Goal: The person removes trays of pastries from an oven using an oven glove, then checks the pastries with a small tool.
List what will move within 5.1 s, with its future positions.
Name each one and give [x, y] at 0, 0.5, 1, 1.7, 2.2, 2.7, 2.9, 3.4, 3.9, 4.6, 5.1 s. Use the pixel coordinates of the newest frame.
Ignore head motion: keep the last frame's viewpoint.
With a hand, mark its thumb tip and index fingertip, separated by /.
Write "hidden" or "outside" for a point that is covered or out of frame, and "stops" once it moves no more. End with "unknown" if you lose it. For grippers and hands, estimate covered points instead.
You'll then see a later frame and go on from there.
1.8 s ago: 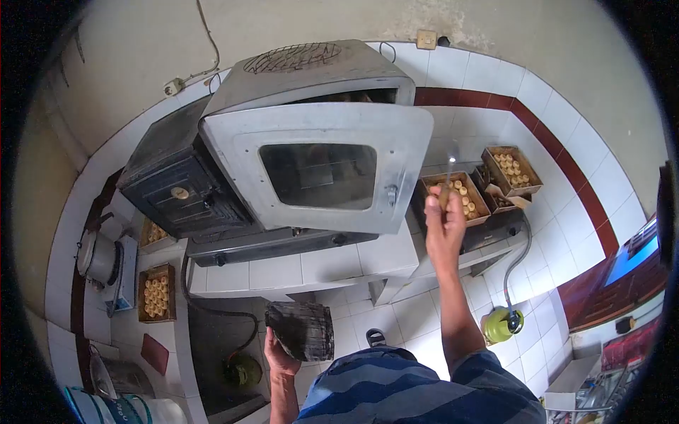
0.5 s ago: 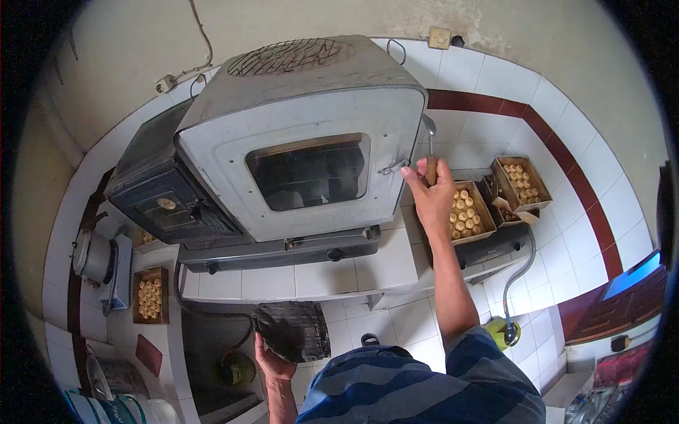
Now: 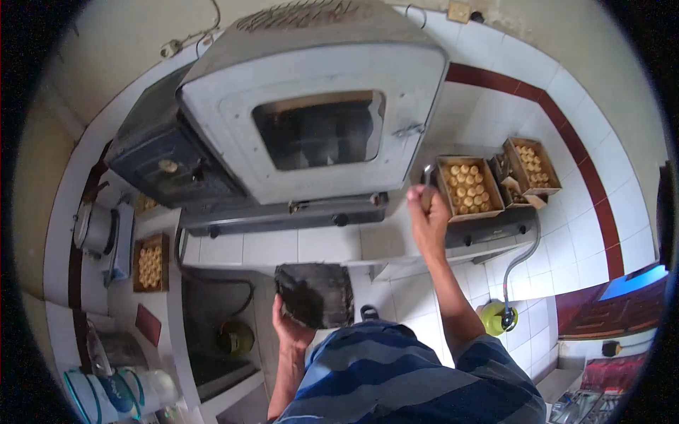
black quilted oven glove: [315, 296] [340, 308] [384, 355] [401, 380] [364, 369] [345, 374] stops
small metal tool with wooden handle: [426, 187] [376, 284] [408, 340] [419, 366] [384, 366] [357, 370] stops
left hand: [276, 296]/[296, 284] [319, 303]/[337, 297] [324, 309]/[338, 315] [347, 267]/[357, 272] [343, 224]/[352, 235] [347, 223]/[355, 233] [343, 221]/[351, 230] [342, 218]/[347, 225] stops
right hand: [411, 193]/[411, 197] [362, 307]/[367, 308] [392, 355]/[397, 353] [408, 382]/[413, 380] [371, 374]/[374, 374] [347, 377]/[351, 379] stops

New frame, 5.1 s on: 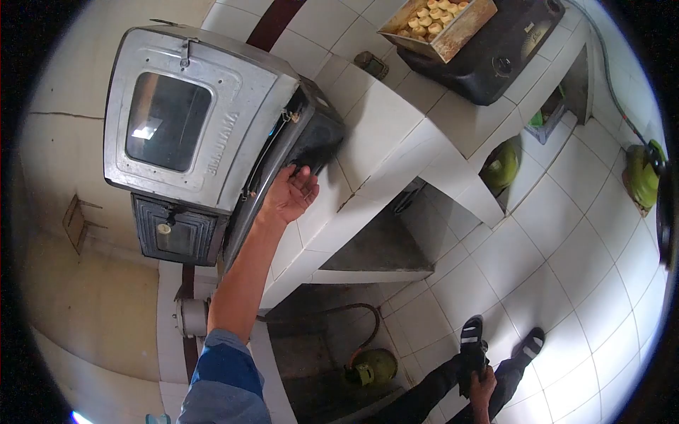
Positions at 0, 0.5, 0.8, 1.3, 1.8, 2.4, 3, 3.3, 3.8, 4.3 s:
black quilted oven glove: [471, 371] [470, 370] [469, 371] [469, 371] [469, 371] [469, 371] [471, 372] [481, 382] [479, 373] [279, 379]
small metal tool with wooden handle: [484, 359] [483, 359] [481, 358] [481, 359] [481, 359] [481, 358] [482, 360] [493, 362] [455, 354] [245, 355]
left hand: [293, 167]/[299, 170] [293, 167]/[301, 170] [293, 166]/[300, 171] [294, 167]/[299, 170] [293, 166]/[303, 170] [293, 166]/[302, 171] [290, 167]/[304, 171] [318, 233]/[339, 237] outside [256, 385]/[275, 378]
right hand: [475, 374]/[481, 374] [473, 373]/[480, 371] [472, 374]/[479, 372] [471, 375]/[478, 374] [472, 374]/[478, 371] [471, 374]/[478, 375] [473, 376]/[481, 377] [481, 382]/[489, 378] [457, 374]/[466, 369] [248, 373]/[253, 371]

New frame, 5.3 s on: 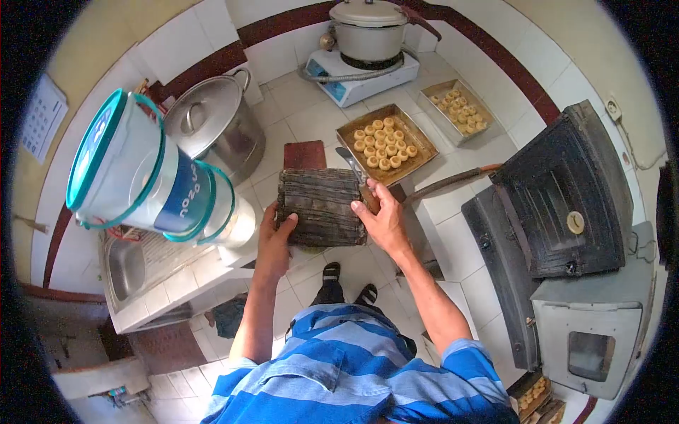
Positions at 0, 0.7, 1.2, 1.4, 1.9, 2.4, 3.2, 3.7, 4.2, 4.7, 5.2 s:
black quilted oven glove: [321, 207] [315, 186] stops
small metal tool with wooden handle: [356, 172] [393, 156] [411, 128] [410, 125] [405, 124] [397, 127] [384, 125] [372, 129] [375, 131] [389, 128] [373, 144]
left hand: [296, 215]/[289, 200] [297, 232]/[294, 220] [291, 235]/[296, 221] stops
right hand: [354, 202]/[368, 180] [399, 171]/[401, 159] [422, 140]/[420, 133] [420, 137]/[417, 131] [416, 133]/[413, 127] [409, 135]/[403, 127] [398, 132]/[391, 126] [386, 135]/[379, 129] [385, 136]/[380, 129] [393, 136]/[393, 128] [384, 148]/[384, 143]

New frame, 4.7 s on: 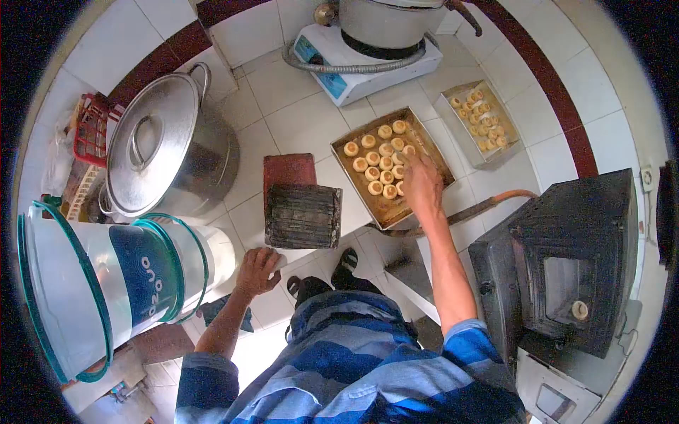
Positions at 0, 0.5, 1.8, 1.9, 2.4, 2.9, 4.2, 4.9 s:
small metal tool with wooden handle: [403, 157] [381, 179] [421, 165] [422, 164] [413, 162] [427, 166] [429, 176] [446, 185]
right hand: [408, 169]/[409, 156] [396, 188]/[396, 179] [428, 174]/[429, 168] [429, 173]/[430, 167] [425, 178]/[423, 168] [436, 179]/[438, 172] [440, 190]/[442, 184] [457, 200]/[452, 189]

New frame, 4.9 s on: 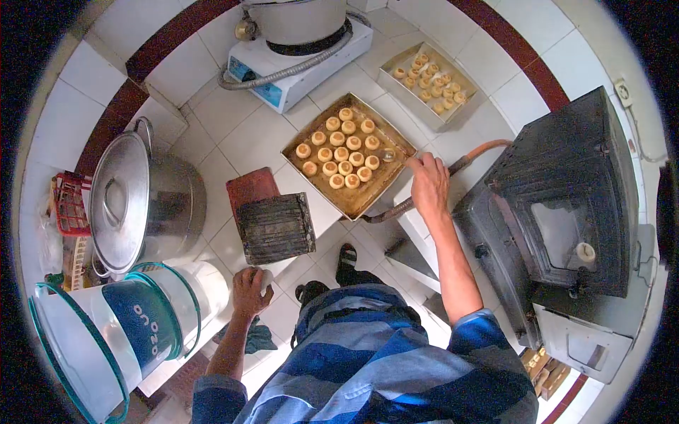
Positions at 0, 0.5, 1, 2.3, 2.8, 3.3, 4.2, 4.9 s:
small metal tool with wooden handle: [403, 159] [389, 164] [388, 176] [398, 199] [398, 166] [368, 173] [365, 170] [376, 170]
right hand: [418, 171]/[410, 162] [413, 176]/[403, 165] [410, 186]/[401, 176] [406, 203]/[406, 198] [416, 181]/[408, 173] [389, 185]/[383, 175] [390, 183]/[381, 173] [398, 182]/[394, 174]

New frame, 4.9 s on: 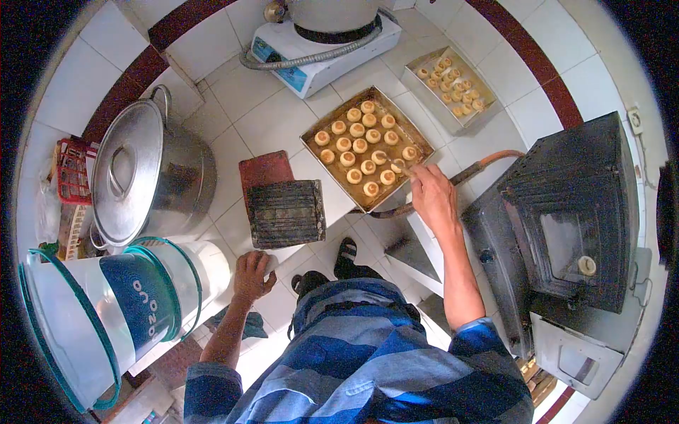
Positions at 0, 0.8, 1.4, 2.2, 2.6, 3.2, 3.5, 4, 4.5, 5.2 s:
small metal tool with wooden handle: [398, 164] [410, 145] [409, 152] [411, 167] [392, 178] [376, 175] [382, 165] [382, 155] [389, 140] [400, 138]
right hand: [418, 179]/[414, 171] [426, 160]/[421, 151] [427, 171]/[423, 159] [424, 179]/[421, 168] [410, 189]/[404, 178] [396, 187]/[392, 176] [392, 176]/[390, 167] [391, 164]/[389, 153] [392, 158]/[389, 147] [407, 153]/[406, 141]

